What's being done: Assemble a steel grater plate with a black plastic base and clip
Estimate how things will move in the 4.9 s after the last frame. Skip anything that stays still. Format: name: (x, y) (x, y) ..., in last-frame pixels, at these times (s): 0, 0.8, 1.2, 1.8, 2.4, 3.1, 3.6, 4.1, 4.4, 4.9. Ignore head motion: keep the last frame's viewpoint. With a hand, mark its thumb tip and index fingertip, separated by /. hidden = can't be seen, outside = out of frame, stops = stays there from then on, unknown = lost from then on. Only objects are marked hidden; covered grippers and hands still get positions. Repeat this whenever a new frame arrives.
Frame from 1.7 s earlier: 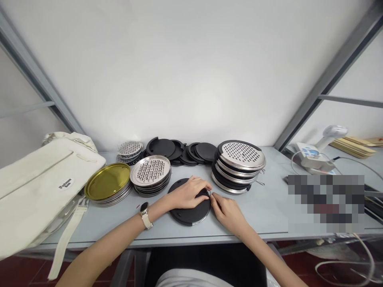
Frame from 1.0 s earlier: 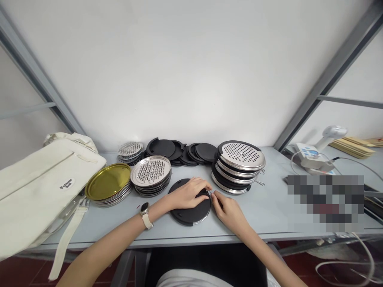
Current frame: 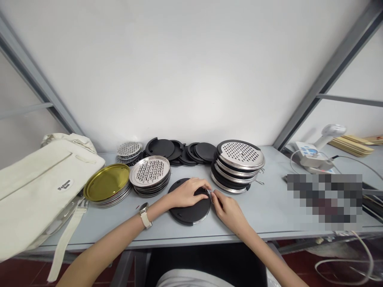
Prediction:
left hand: (207, 197)/(211, 191) (207, 197)/(210, 192) (206, 197)/(209, 192) (207, 197)/(209, 192) (207, 197)/(207, 191) (206, 196)/(208, 187) (204, 198)/(198, 198) (205, 199)/(199, 200) (205, 199)/(199, 200) (205, 199)/(202, 198)

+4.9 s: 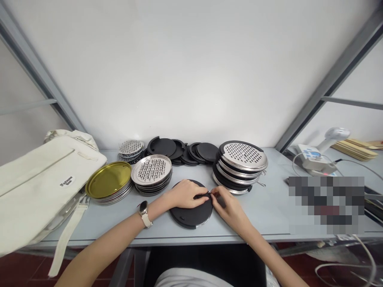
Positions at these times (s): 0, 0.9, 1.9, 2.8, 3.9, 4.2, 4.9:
right hand: (214, 196)/(212, 196) (211, 191)/(207, 187) (212, 193)/(210, 188) (212, 191)/(212, 192) stops

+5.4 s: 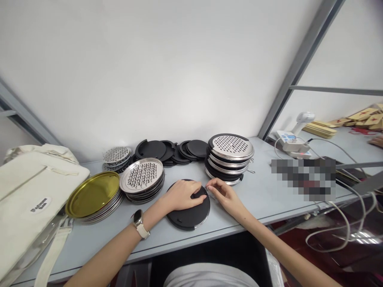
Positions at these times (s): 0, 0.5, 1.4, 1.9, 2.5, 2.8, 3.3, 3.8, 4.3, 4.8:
left hand: (205, 196)/(197, 195) (205, 196)/(196, 195) (205, 197)/(197, 195) (204, 197)/(196, 195) (205, 197)/(208, 187) (204, 197)/(210, 188) (205, 196)/(210, 189) (205, 197)/(210, 190) stops
right hand: (210, 186)/(208, 188) (208, 188)/(209, 187) (208, 190)/(211, 197) (209, 191)/(212, 201) (210, 195)/(209, 201) (210, 195)/(207, 199) (209, 196)/(208, 200) (210, 196)/(210, 201) (211, 195)/(209, 195) (209, 196)/(205, 191)

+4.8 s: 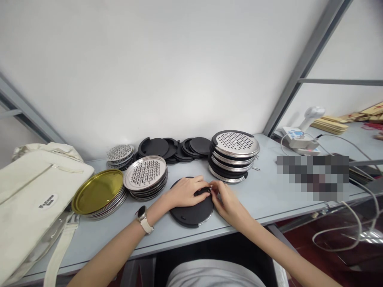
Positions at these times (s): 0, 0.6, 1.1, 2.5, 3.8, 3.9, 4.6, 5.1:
small metal wire clip: (211, 188) (211, 187) (209, 183) (210, 198) (211, 205) (211, 204) (214, 203) (208, 207)
left hand: (209, 194)/(210, 188) (208, 195)/(208, 185) (207, 196)/(198, 191) (201, 203)/(192, 200) (202, 207)/(199, 201) stops
right hand: (213, 193)/(209, 188) (214, 188)/(213, 185) (211, 183)/(209, 183) (213, 202)/(207, 196) (208, 199)/(211, 199) (207, 199)/(209, 199) (211, 195)/(213, 194) (214, 203)/(209, 199)

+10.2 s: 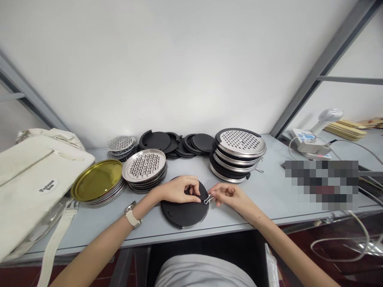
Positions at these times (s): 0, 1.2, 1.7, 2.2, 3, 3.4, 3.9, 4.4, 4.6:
right hand: (212, 194)/(209, 194) (212, 202)/(208, 197) (211, 202)/(207, 195) (211, 202)/(208, 196) (210, 201)/(208, 197) stops

